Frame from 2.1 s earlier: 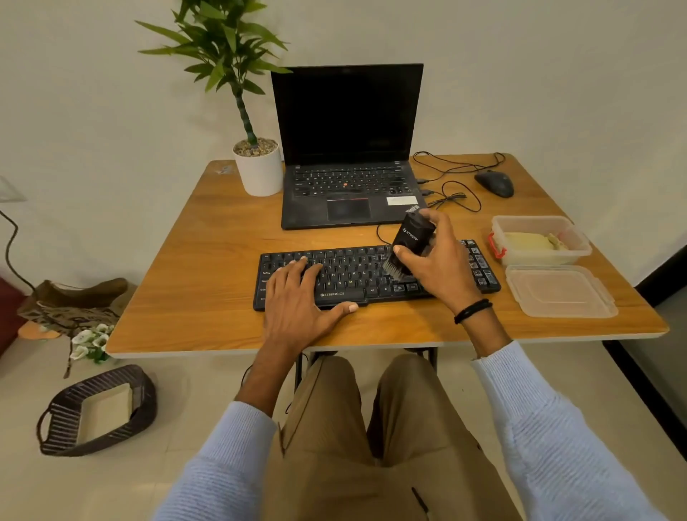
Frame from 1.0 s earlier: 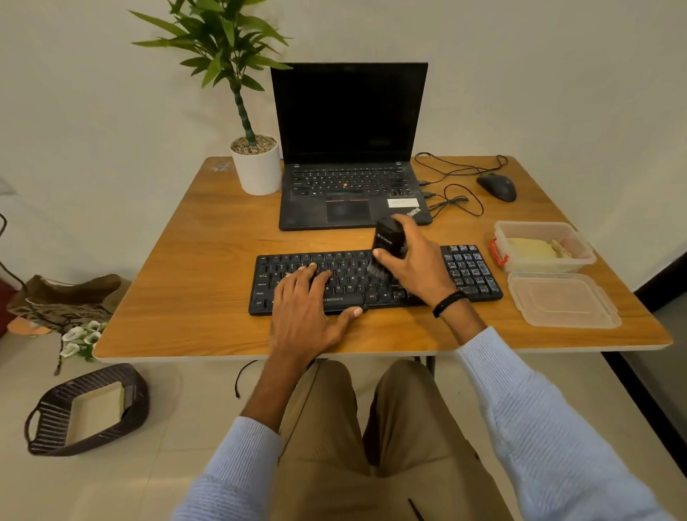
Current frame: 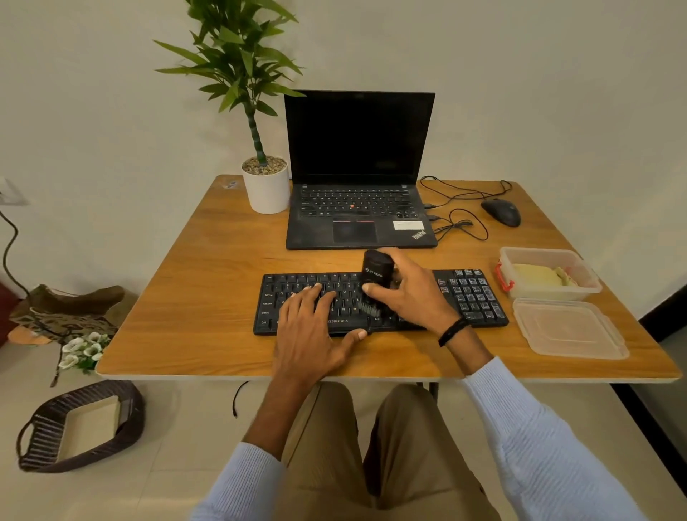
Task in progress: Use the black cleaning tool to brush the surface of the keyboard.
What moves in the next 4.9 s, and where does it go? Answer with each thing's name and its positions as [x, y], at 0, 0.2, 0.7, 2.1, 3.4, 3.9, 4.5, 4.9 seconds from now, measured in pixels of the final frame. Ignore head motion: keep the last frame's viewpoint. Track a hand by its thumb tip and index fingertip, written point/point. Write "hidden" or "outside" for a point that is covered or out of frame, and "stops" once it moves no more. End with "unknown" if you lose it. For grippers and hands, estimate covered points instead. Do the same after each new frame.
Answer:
black cleaning brush: [375, 278] [393, 262] [393, 245] [402, 259] [416, 278] [424, 282] [418, 286] [437, 282]
left hand: [364, 327]/[328, 292] [364, 327]/[328, 292] [364, 327]/[329, 292] [362, 326]/[328, 293] [361, 328]/[329, 290] [391, 324]/[364, 280] [383, 325]/[362, 295] [382, 325]/[361, 296]
right hand: [368, 285]/[378, 252] [382, 269]/[397, 238] [382, 253]/[396, 223] [391, 270]/[401, 238] [404, 283]/[422, 251] [411, 287]/[429, 269] [409, 294]/[420, 276] [422, 287]/[436, 274]

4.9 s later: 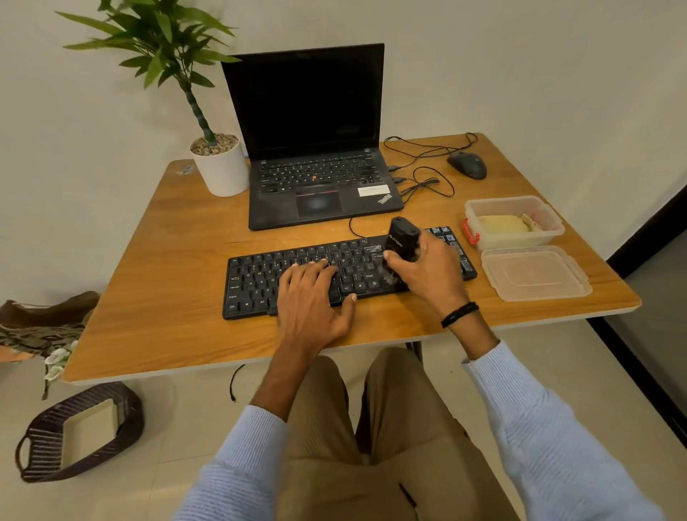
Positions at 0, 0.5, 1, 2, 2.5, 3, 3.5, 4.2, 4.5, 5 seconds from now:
black cleaning brush: [400, 245] [401, 242] [392, 233] [381, 223] [377, 217] [361, 214] [361, 213] [347, 214] [384, 215] [390, 223]
right hand: [385, 252]/[399, 237] [387, 249]/[403, 228] [382, 244]/[395, 203] [370, 232]/[384, 193] [370, 229]/[376, 189] [363, 231]/[347, 196] [364, 226]/[348, 193] [350, 228]/[334, 192] [382, 229]/[376, 191] [385, 234]/[384, 193]

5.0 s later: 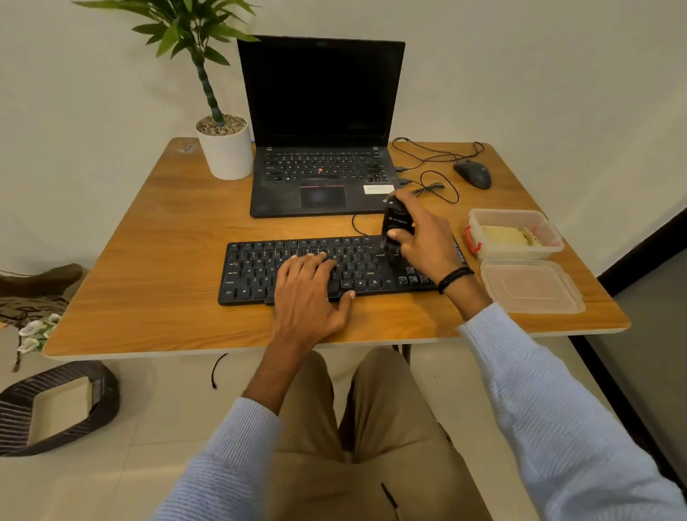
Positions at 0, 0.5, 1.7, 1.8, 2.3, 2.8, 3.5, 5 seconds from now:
black cleaning brush: [396, 223] [388, 236] [410, 253] [428, 250] [448, 259] [451, 256] [427, 256] [431, 252]
left hand: [351, 292]/[328, 263] [351, 292]/[327, 263] [351, 293]/[329, 262] [355, 293]/[330, 253] [355, 303]/[342, 231] [352, 307]/[340, 232] [349, 309]/[339, 237] [349, 309]/[336, 239]
right hand: [390, 234]/[393, 193] [381, 241]/[388, 202] [398, 249]/[412, 214] [416, 247]/[442, 213] [433, 259]/[465, 242] [430, 260]/[456, 236] [416, 258]/[432, 235] [427, 270]/[427, 244]

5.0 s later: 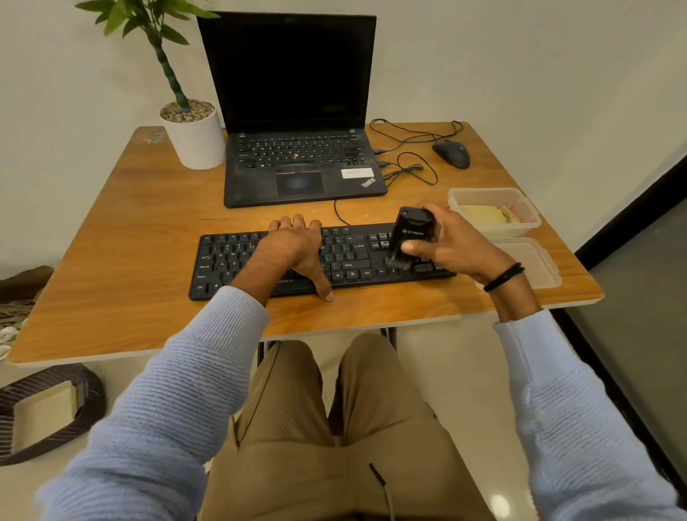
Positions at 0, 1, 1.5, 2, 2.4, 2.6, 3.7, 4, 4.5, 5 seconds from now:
black cleaning brush: [409, 234] [421, 237] [405, 244] [417, 232] [398, 234] [400, 214] [396, 189] [402, 192] [361, 203] [386, 206]
right hand: [405, 252]/[405, 226] [405, 238]/[427, 219] [392, 247]/[410, 228] [403, 234]/[425, 217] [386, 233]/[403, 218] [386, 219]/[403, 202] [381, 196]/[399, 176] [388, 199]/[408, 181] [351, 209]/[368, 188] [370, 207]/[389, 188]

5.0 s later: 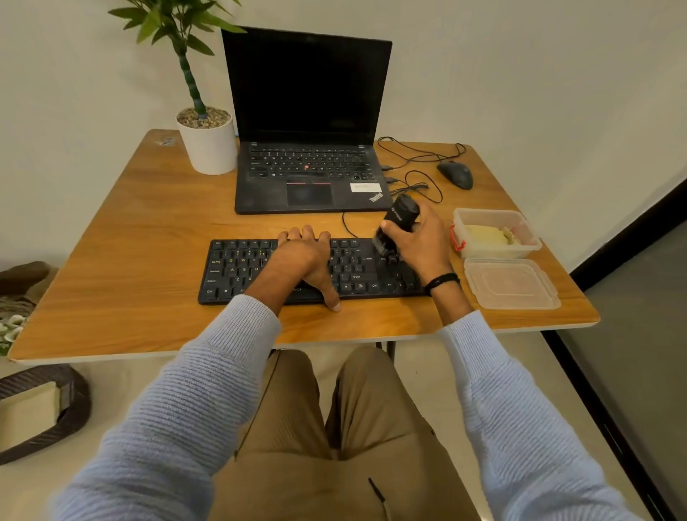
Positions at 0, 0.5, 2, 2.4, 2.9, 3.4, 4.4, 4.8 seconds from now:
black cleaning brush: [397, 221] [424, 225] [407, 232] [405, 240] [399, 228] [409, 214] [430, 263] [464, 259]
left hand: [336, 308]/[323, 237] [358, 304]/[346, 234] [349, 306]/[339, 233] [349, 305]/[338, 233] [350, 305]/[338, 234] [351, 307]/[337, 234] [381, 307]/[369, 232] [379, 306]/[369, 233]
right hand: [382, 222]/[400, 204] [408, 223]/[426, 210] [396, 230]/[412, 217] [391, 231]/[407, 223] [384, 231]/[401, 219] [396, 222]/[411, 208] [417, 261]/[438, 238] [447, 258]/[469, 242]

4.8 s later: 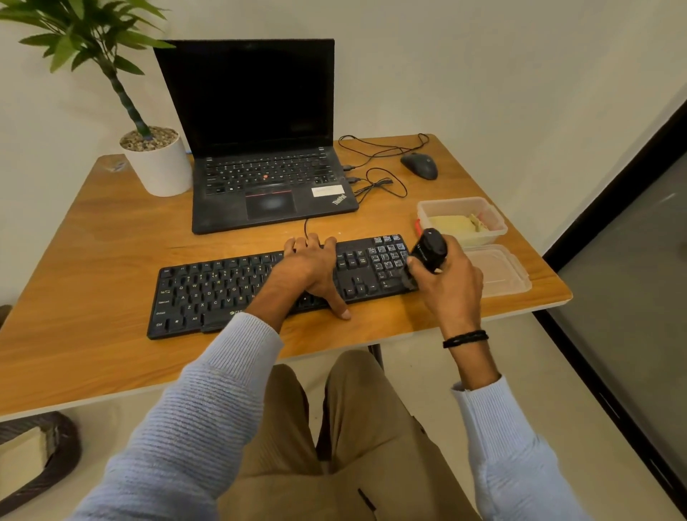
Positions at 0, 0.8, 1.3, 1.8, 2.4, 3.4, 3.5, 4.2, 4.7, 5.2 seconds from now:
black cleaning brush: [426, 255] [419, 257] [449, 248] [427, 272] [437, 260] [409, 239] [427, 230] [386, 232] [383, 221] [386, 219]
right hand: [409, 256]/[430, 236] [402, 261]/[421, 237] [435, 247]/[463, 228] [411, 273]/[435, 254] [423, 258]/[442, 248] [394, 243]/[412, 227] [406, 236]/[424, 219] [375, 241]/[384, 214] [374, 233]/[383, 205] [374, 231]/[383, 202]

